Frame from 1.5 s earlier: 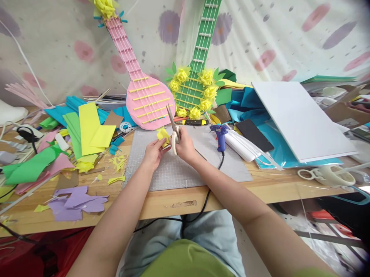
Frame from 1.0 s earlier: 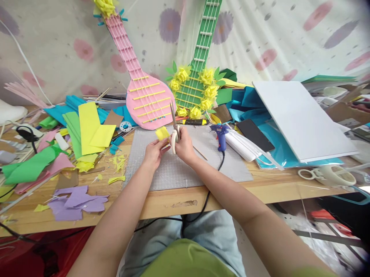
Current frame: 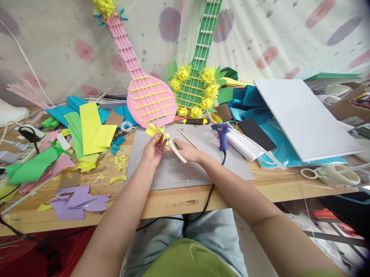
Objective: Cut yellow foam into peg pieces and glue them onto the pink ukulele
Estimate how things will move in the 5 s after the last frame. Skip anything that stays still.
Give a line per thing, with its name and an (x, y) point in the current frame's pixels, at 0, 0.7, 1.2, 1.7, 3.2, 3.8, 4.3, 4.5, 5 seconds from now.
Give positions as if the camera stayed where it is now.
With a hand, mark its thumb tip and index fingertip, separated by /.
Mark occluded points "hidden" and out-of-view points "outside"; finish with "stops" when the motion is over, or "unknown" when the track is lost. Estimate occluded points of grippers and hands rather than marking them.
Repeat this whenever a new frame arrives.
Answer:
white-handled scissors: (171, 143) (170, 144) (170, 145) (173, 145) (186, 146) (185, 149) (186, 147) (190, 142) (194, 143)
yellow foam square: (155, 132) (154, 132) (154, 132) (156, 132) (164, 135) (163, 139) stops
left hand: (158, 135)/(158, 133) (158, 134)/(157, 133) (158, 134)/(158, 133) (160, 135)/(158, 134) (169, 140)/(169, 139) (166, 145)/(167, 143) (165, 147)/(166, 146) (167, 148)/(167, 146) (162, 142)/(161, 141)
right hand: (165, 150)/(172, 149) (163, 149)/(170, 150) (163, 149)/(172, 151) (167, 151)/(176, 151) (184, 153)/(189, 153) (184, 156)/(191, 155) (184, 156)/(191, 155) (185, 146)/(192, 149) (188, 145)/(200, 144)

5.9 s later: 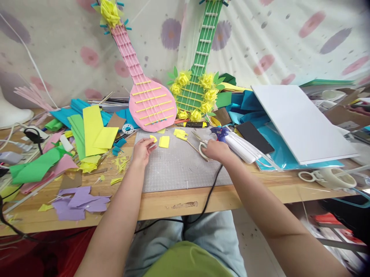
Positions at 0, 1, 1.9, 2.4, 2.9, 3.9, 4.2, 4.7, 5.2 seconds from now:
pink foam ukulele: (147, 93) (147, 93) (147, 93) (146, 93) (146, 95) (133, 157) (133, 160) stops
small yellow foam peg: (153, 138) (159, 144) (146, 129) (133, 106) (135, 110) (125, 120) (138, 128) (141, 135) (144, 141)
left hand: (154, 139)/(151, 140) (164, 142)/(160, 142) (145, 129)/(140, 127) (134, 108)/(129, 104) (135, 111)/(129, 106) (125, 119)/(119, 116) (138, 127)/(131, 122) unknown
right hand: (202, 148)/(208, 146) (163, 144)/(169, 138) (176, 121)/(178, 121) (173, 112)/(175, 108) (178, 115)/(176, 108) (163, 133)/(165, 129) (167, 138)/(167, 134) (174, 136)/(174, 133) (180, 139)/(179, 137)

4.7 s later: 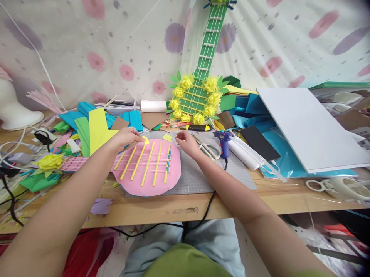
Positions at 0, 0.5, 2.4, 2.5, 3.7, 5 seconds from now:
pink foam ukulele: (135, 164) (135, 164) hidden (131, 177) hidden (135, 156)
yellow foam square: (167, 138) (167, 138) (167, 138) (168, 141) (184, 125) (176, 131)
small yellow foam peg: (144, 139) (149, 145) (152, 142) stops
right hand: (176, 139)/(177, 137) (182, 143)/(181, 141) (173, 139)/(174, 137) (170, 141)/(170, 136) (183, 130)/(184, 121) (190, 133)/(190, 128)

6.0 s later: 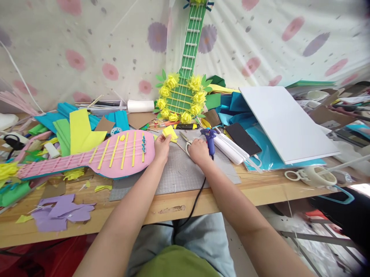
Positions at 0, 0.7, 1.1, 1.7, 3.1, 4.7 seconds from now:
white-handled scissors: (184, 146) (176, 143) (172, 145) (193, 132) (176, 144) (185, 142)
yellow foam square: (169, 133) (154, 128) (157, 129) (179, 139) (159, 133) (165, 136)
left hand: (172, 135)/(170, 134) (157, 129)/(156, 128) (160, 131)/(160, 130) (184, 144)/(179, 141) (161, 133)/(159, 129) (169, 137)/(166, 133)

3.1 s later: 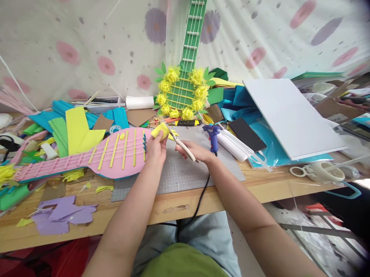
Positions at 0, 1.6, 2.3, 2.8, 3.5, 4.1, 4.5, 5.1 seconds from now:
white-handled scissors: (180, 144) (189, 141) (194, 131) (189, 135) (182, 142) (183, 142) (186, 143) (189, 145)
yellow foam square: (160, 131) (167, 134) (174, 134) (160, 127) (161, 129) (161, 128) (163, 129) (166, 132)
left hand: (162, 131)/(160, 126) (170, 135)/(167, 130) (180, 137)/(179, 134) (165, 128)/(164, 126) (166, 130)/(164, 127) (166, 130)/(165, 127) (169, 131)/(167, 129) (171, 134)/(170, 132)
right hand: (174, 148)/(180, 151) (182, 143)/(187, 145) (182, 134)/(187, 133) unknown

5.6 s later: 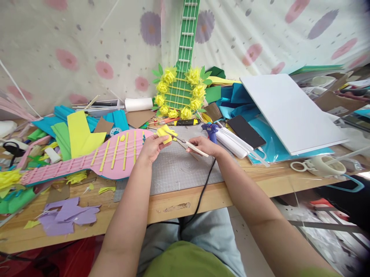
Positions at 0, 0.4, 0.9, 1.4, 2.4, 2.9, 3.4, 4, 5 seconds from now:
white-handled scissors: (188, 145) (188, 144) (187, 144) (188, 144) (183, 145) (194, 128) (189, 131) (183, 141) (181, 142)
yellow foam square: (165, 135) (165, 135) (167, 137) (167, 137) (175, 135) (175, 135) (172, 135) (157, 126) (161, 129)
left hand: (169, 137)/(169, 134) (169, 137)/(169, 134) (173, 139)/(171, 135) (173, 139)/(171, 136) (177, 141)/(175, 134) (172, 139)/(174, 131) (177, 136)/(176, 135) (163, 128)/(161, 127) (168, 131)/(165, 129)
right hand: (185, 151)/(191, 151) (185, 152)/(191, 152) (184, 151)/(190, 151) (185, 151)/(191, 152) (178, 137)/(175, 140) (181, 136)/(187, 133) (179, 137)/(185, 135) (178, 147)/(182, 147) (176, 148)/(183, 150)

